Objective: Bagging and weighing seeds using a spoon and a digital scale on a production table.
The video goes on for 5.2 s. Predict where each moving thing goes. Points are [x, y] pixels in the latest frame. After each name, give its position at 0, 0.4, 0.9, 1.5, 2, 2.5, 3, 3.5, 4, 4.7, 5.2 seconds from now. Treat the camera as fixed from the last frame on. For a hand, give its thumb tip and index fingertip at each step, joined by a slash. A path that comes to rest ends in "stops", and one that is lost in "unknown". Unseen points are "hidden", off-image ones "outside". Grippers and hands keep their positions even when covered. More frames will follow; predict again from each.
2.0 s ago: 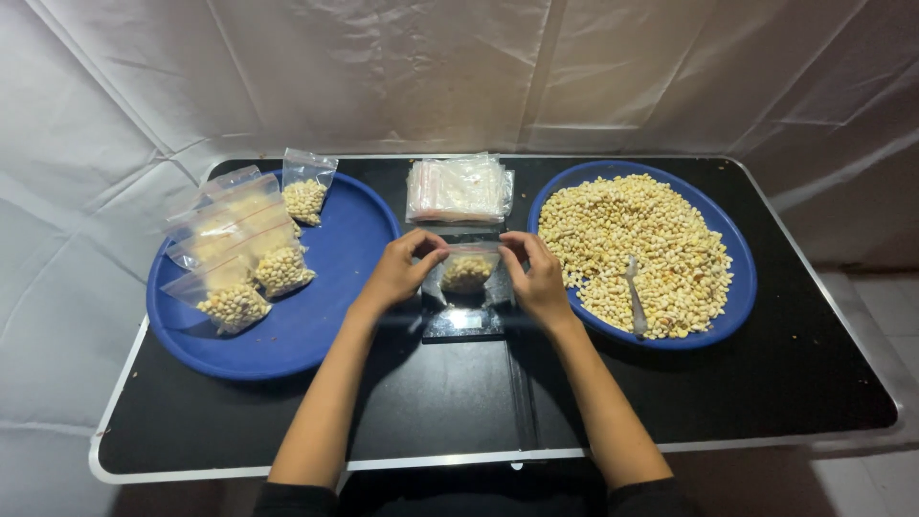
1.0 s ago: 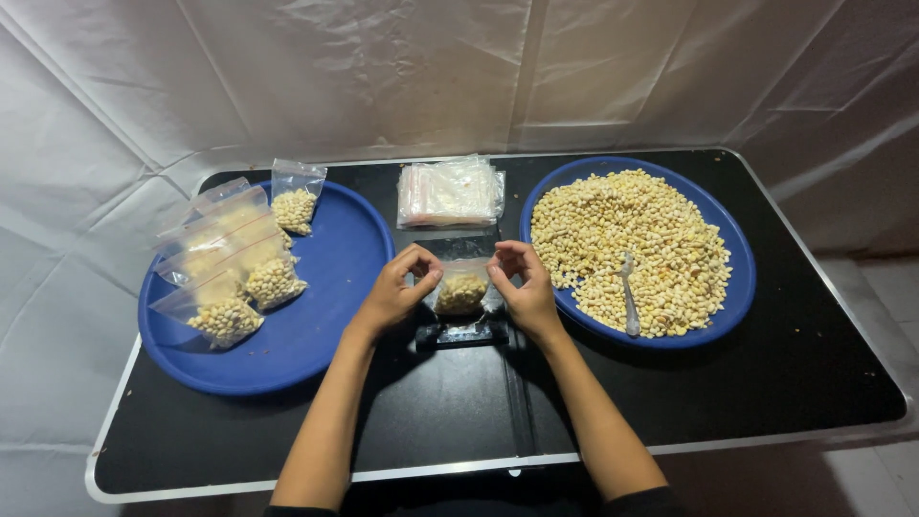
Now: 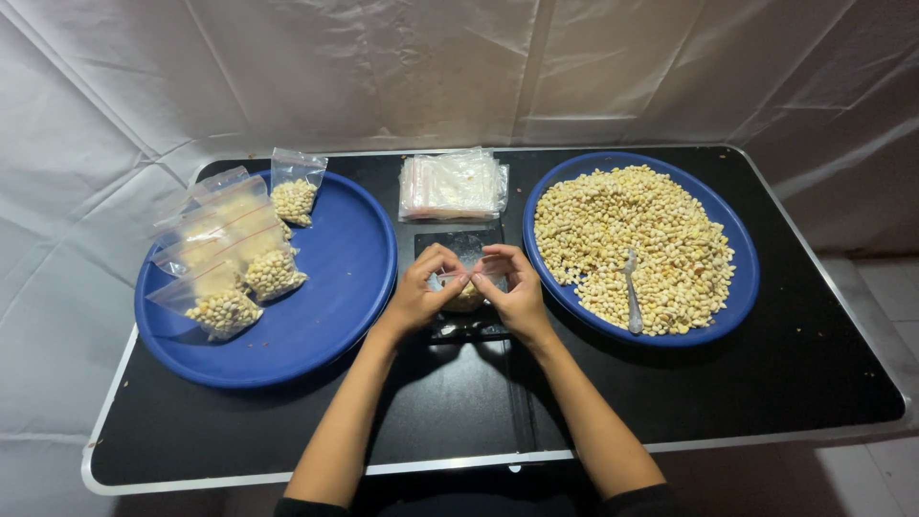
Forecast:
right hand: [471, 276]/[485, 248] [472, 278]/[485, 250] [474, 277]/[490, 247] [475, 277]/[494, 246] [487, 273]/[507, 246] [481, 276]/[501, 251] [475, 280]/[498, 258] [471, 283]/[495, 261] [470, 286]/[494, 262] [472, 283]/[496, 261] [482, 276]/[507, 255]

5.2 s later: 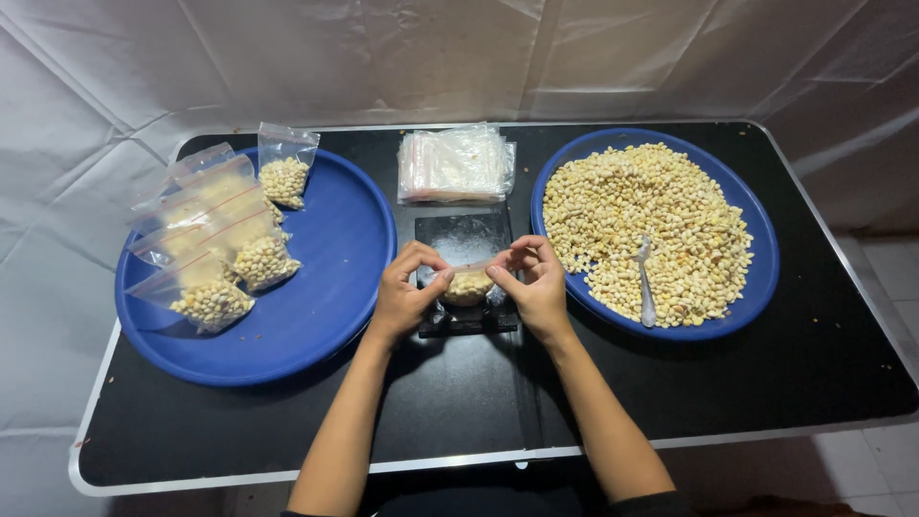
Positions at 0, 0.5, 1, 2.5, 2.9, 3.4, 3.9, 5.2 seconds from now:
filled zip bag of seeds: [468, 283] [466, 281] [464, 281] [212, 321] stops
left hand: [454, 271]/[446, 272] [442, 268]/[435, 270] [439, 267]/[436, 267] [150, 326]/[106, 312] [395, 203]/[389, 193] [422, 176]/[408, 169] [414, 159]/[414, 165] [492, 281]/[483, 293]
right hand: [487, 269]/[514, 246] [491, 263]/[520, 243] [495, 261]/[524, 245] [529, 254]/[534, 252] [516, 259]/[516, 259] [508, 266]/[505, 266] [503, 267]/[501, 268] [493, 266]/[500, 258]

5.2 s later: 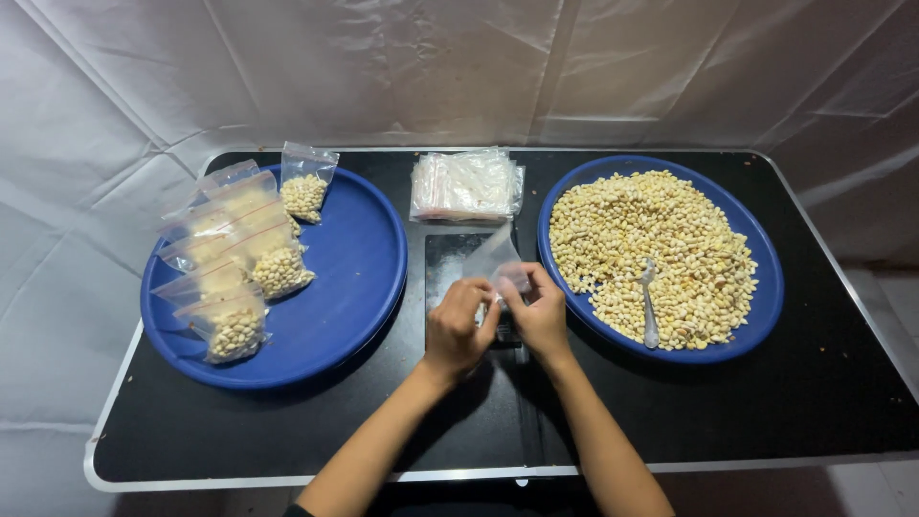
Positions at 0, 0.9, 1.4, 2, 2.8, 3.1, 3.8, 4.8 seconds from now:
clear zip bag: [492, 263] [478, 293] [481, 277] [477, 286] stops
left hand: [496, 296]/[487, 307] [459, 284]/[457, 288] [449, 268]/[444, 274] [444, 262]/[445, 266] [449, 270]/[444, 279] [448, 285]/[439, 259] [434, 255]/[431, 259] [492, 326]/[477, 251]
right hand: [498, 281]/[504, 274] [500, 296]/[501, 264] [521, 267]/[530, 263] [500, 282]/[509, 288] [506, 286]/[515, 295] [505, 287]/[515, 293] [502, 291]/[508, 292] [490, 288]/[498, 283]

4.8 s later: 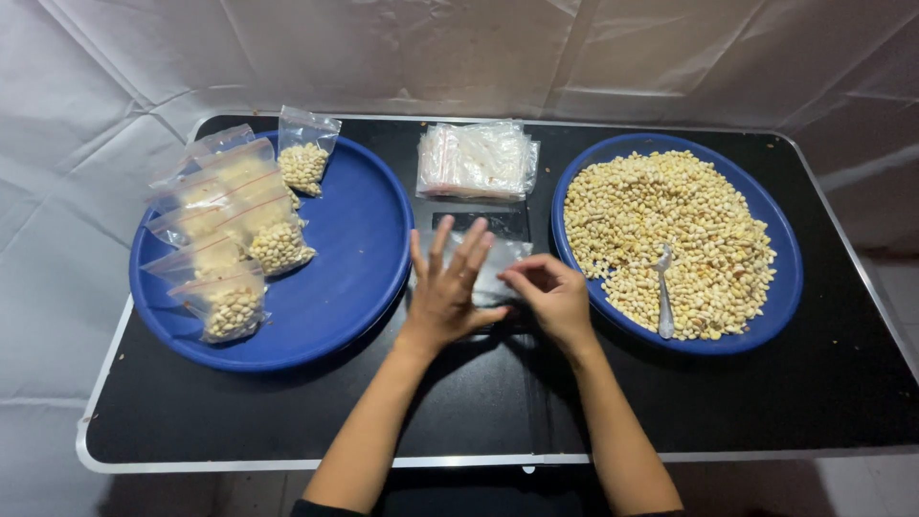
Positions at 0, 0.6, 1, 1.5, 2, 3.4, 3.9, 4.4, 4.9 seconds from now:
clear zip bag: [485, 267] [449, 280] [447, 282] [447, 277] [448, 265] [597, 228] [488, 222] [494, 234] [488, 233]
metal spoon: [663, 290] [663, 290] [666, 285] [692, 285] [680, 258] [832, 255] [568, 252] [500, 241] [635, 226]
left hand: [502, 311]/[492, 234] [482, 278]/[436, 249] [484, 280]/[437, 256] [477, 274]/[434, 247] [486, 272]/[435, 223] [624, 244]/[616, 192] [514, 234]/[493, 189] [526, 253]/[494, 196] [511, 258]/[488, 198]
right hand: [503, 273]/[510, 268] [638, 268]/[650, 272] [671, 307]/[680, 304] [730, 294]/[717, 293] [673, 253]/[674, 248] [648, 222]/[655, 212] [584, 206]/[586, 202] [544, 223]/[551, 237] [695, 230]/[706, 223]

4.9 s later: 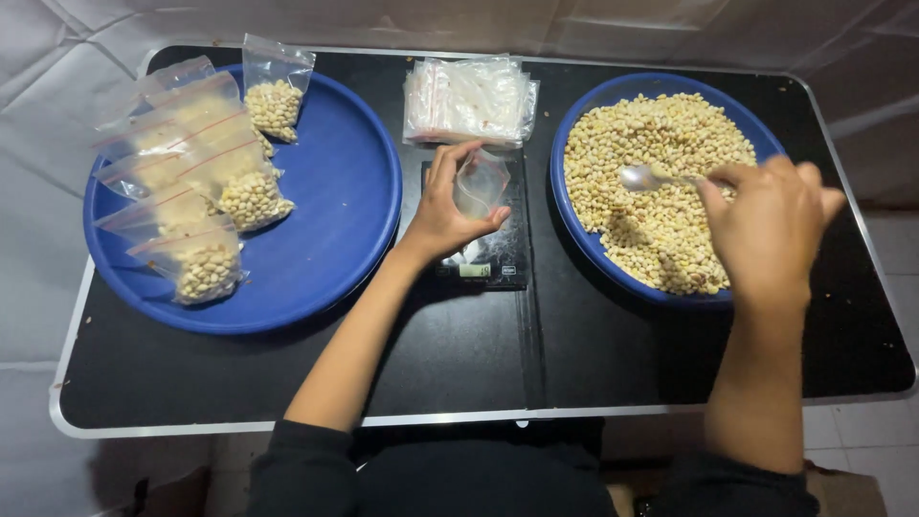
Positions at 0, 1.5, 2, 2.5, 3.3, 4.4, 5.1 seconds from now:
clear zip bag: [481, 185] [502, 191] [494, 193] [486, 194] [480, 195] [497, 194] [500, 192]
metal spoon: [678, 178] [685, 176] [578, 143] [536, 182] [685, 149] [723, 144] [634, 137]
left hand: [505, 213]/[481, 146] [530, 215]/[502, 153] [524, 215]/[495, 148] [513, 217]/[488, 151] [506, 223]/[487, 156] [507, 230]/[495, 174] [512, 228]/[496, 169]
right hand: [702, 182]/[714, 175] [752, 156]/[700, 165] [627, 92]/[583, 129] [540, 173]/[525, 183] [689, 130]/[669, 146] [784, 115]/[738, 134] [688, 96]/[651, 122]

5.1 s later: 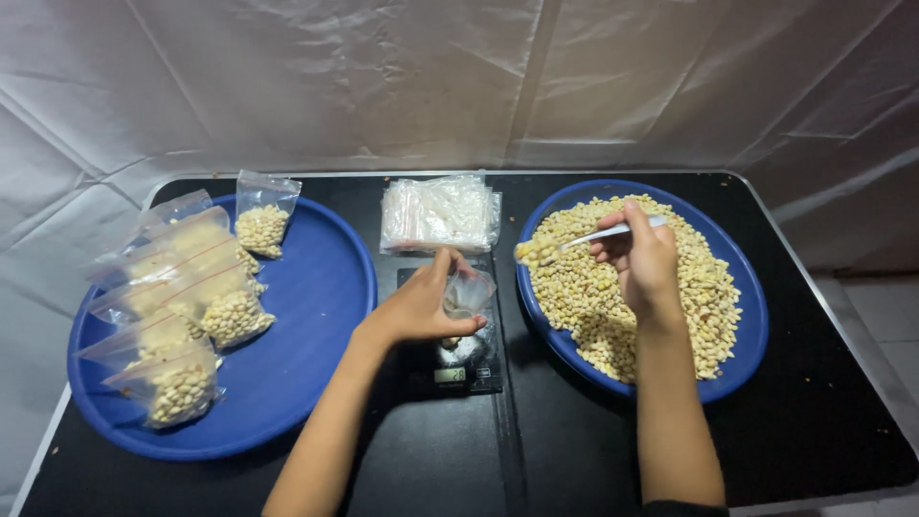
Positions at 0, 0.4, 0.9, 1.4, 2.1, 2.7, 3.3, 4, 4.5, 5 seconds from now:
metal spoon: [589, 238] [523, 260] [489, 304] [701, 240] [672, 254] [697, 247] [651, 235] [546, 260] [502, 300] [677, 233]
left hand: [480, 331]/[462, 275] [480, 331]/[462, 271] [482, 335]/[468, 275] [483, 330]/[467, 285] [483, 328]/[468, 285] [488, 335]/[477, 267] [482, 319]/[478, 264] [445, 258]/[477, 261] [453, 263]/[475, 272] [451, 267]/[468, 270]
right hand: [630, 203]/[602, 225] [556, 220]/[529, 249] [484, 306]/[475, 303] [726, 214]/[708, 234] [688, 225]/[668, 246] [730, 217]/[706, 239] [682, 203]/[663, 224] [580, 217]/[554, 247] [504, 304]/[496, 301] [695, 206]/[689, 223]

